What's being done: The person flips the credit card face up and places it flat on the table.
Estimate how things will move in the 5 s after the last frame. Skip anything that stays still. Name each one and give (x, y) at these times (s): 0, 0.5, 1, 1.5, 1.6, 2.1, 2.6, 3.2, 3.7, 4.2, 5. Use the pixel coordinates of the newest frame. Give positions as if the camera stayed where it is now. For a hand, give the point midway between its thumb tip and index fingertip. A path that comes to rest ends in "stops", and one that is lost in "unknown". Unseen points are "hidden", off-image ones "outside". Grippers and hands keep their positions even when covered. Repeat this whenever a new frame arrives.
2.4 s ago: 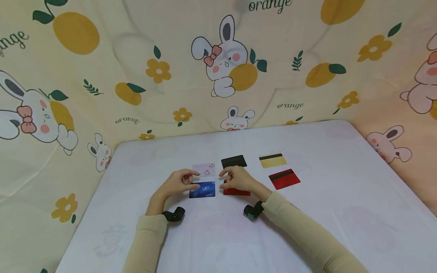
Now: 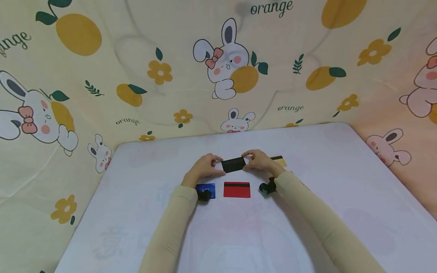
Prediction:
left hand: (228, 167) (229, 166) (230, 166) (230, 164) (230, 164) (228, 165) (227, 166) (227, 167) (227, 167) (231, 164) (239, 164)

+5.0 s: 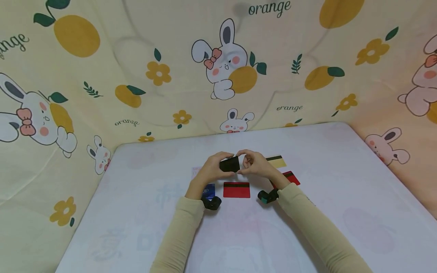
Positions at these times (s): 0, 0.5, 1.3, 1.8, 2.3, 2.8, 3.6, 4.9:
left hand: (238, 165) (239, 164) (237, 160) (238, 157) (239, 155) (239, 155) (238, 154) (233, 157)

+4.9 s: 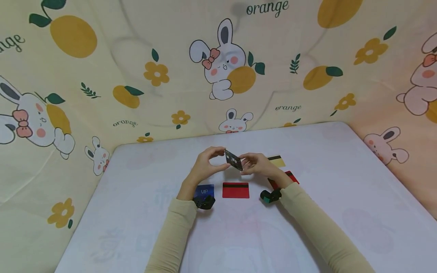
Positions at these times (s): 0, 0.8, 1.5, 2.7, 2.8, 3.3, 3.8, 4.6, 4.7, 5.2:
black VIP card: (234, 160) (234, 161) (234, 161) (235, 165) (235, 165) (235, 167) stops
left hand: (231, 158) (229, 160) (228, 162) (229, 167) (228, 167) (229, 170) stops

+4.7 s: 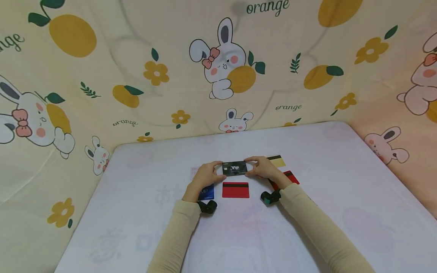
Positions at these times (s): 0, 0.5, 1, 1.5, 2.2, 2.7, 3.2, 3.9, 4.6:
left hand: (229, 170) (228, 170) (228, 170) (227, 171) (228, 179) (230, 188) stops
right hand: (248, 167) (249, 168) (249, 168) (248, 168) (250, 178) (249, 186) stops

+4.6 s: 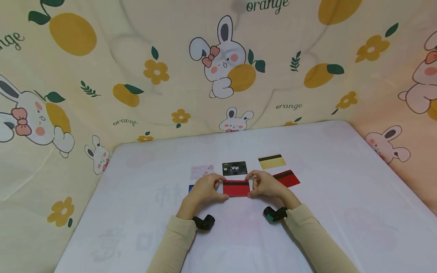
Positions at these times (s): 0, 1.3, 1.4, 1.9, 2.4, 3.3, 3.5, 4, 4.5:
red card with pink-and-white front: (236, 188) (237, 182) (237, 182) (237, 180) (237, 180) (236, 180) (235, 180) (234, 180) (232, 176)
left hand: (232, 188) (232, 187) (233, 186) (235, 187) (235, 186) (241, 179) (241, 179) (241, 179) (239, 175)
right hand: (250, 188) (250, 182) (249, 181) (248, 176) (248, 176) (246, 178) stops

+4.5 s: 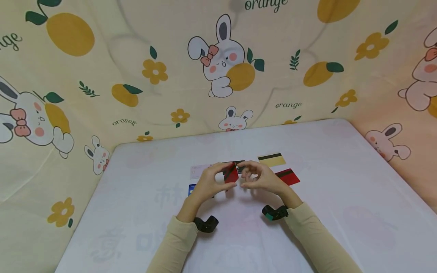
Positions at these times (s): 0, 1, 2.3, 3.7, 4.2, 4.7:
left hand: (239, 174) (239, 171) (237, 168) (233, 170) (231, 172) (230, 174)

